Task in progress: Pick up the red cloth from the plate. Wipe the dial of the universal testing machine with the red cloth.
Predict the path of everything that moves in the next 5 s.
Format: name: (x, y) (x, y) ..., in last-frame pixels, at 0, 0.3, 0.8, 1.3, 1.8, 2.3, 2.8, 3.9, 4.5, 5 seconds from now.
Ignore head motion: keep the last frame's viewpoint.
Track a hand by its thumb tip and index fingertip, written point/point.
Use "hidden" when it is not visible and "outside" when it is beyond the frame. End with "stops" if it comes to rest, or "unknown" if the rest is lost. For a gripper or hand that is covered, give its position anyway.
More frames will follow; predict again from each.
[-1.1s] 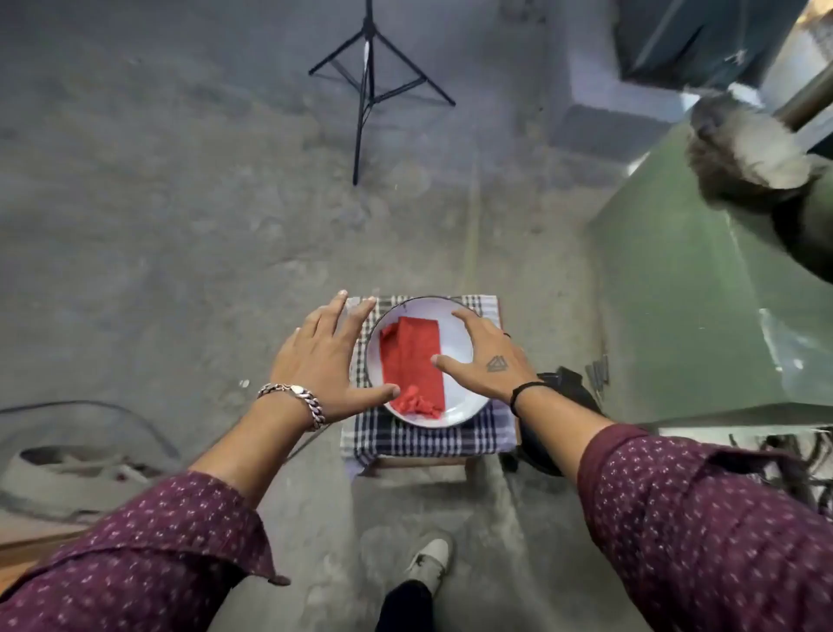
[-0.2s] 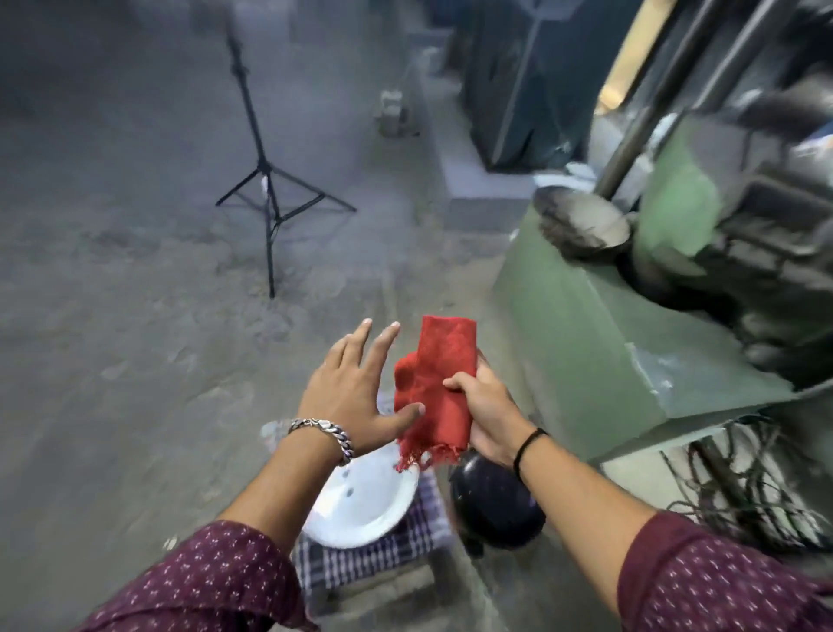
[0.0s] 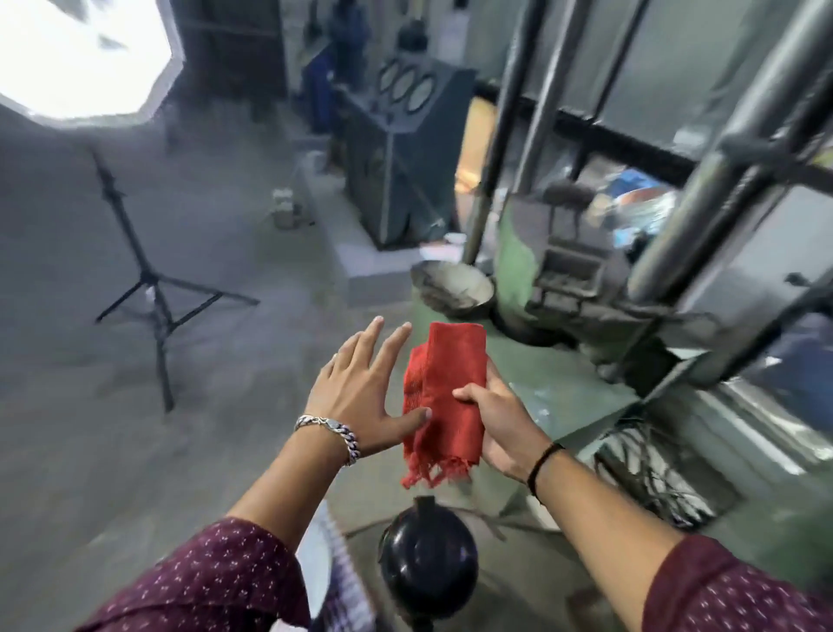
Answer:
red cloth: (445, 401) outside outside hidden hidden hidden hidden hidden hidden outside
left hand: (449, 406)/(422, 312) (829, 376)/(813, 224) outside unknown
right hand: (469, 398)/(463, 352) (804, 337)/(808, 298) outside unknown

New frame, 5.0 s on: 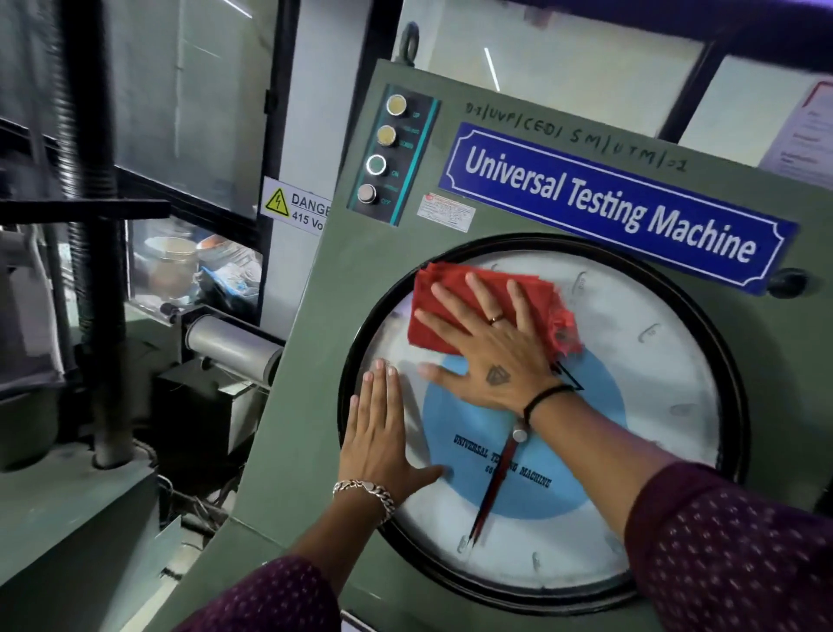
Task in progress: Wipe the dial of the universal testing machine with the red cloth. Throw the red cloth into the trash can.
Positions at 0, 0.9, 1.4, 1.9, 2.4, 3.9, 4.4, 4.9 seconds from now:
red cloth: (488, 313) (608, 333) (625, 381) (572, 350) (289, 324) outside outside outside
left hand: (453, 469)/(384, 368) (478, 435)/(478, 313) (494, 421)/(542, 304) (435, 418)/(476, 282) (165, 457)/(171, 235) unknown
right hand: (418, 368)/(419, 314) (521, 377)/(547, 312) (544, 410)/(581, 358) (579, 387)/(557, 331) (288, 359)/(250, 303) outside outside outside

